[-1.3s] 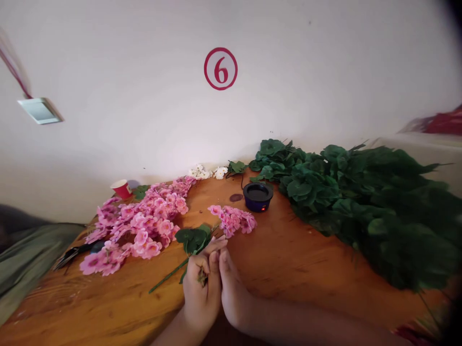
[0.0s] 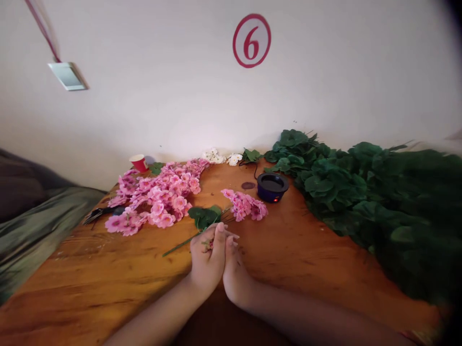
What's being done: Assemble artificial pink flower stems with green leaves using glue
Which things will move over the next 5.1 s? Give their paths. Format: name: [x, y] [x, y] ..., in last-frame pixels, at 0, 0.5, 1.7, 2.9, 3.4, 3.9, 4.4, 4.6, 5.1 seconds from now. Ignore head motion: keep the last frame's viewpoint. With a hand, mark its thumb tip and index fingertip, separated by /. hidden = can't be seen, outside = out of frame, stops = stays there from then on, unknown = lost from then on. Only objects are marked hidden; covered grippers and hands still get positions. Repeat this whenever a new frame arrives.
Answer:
small pink flower sprig: [208, 245] [215, 242] [278, 175] [272, 173] [286, 160] [251, 218] [250, 222] stops
leafy stem with pink flowers: [214, 216] [214, 216] [219, 229] [218, 225] stops
left hand: [222, 228]/[236, 241] [226, 228]/[240, 226] [220, 212]/[223, 229] [222, 226]/[223, 229] [223, 222]/[223, 227] [225, 230]/[223, 232] stops
right hand: [228, 238]/[209, 236] [226, 228]/[214, 238] [280, 163]/[285, 175] [275, 169]/[278, 175] [288, 142]/[297, 167] [248, 205]/[252, 220] [248, 208]/[254, 227] stops

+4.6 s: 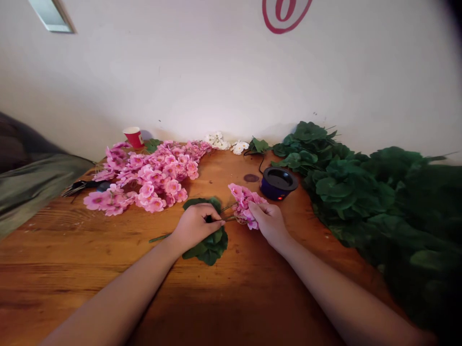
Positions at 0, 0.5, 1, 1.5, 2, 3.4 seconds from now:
small pink flower sprig: [249, 218] [249, 217] [249, 217] [248, 218] [249, 208] [244, 222]
right hand: [249, 202]/[253, 224] [249, 202]/[253, 225] [249, 202]/[254, 225] [247, 203]/[252, 226] [239, 217]/[240, 202] [239, 226]/[244, 230]

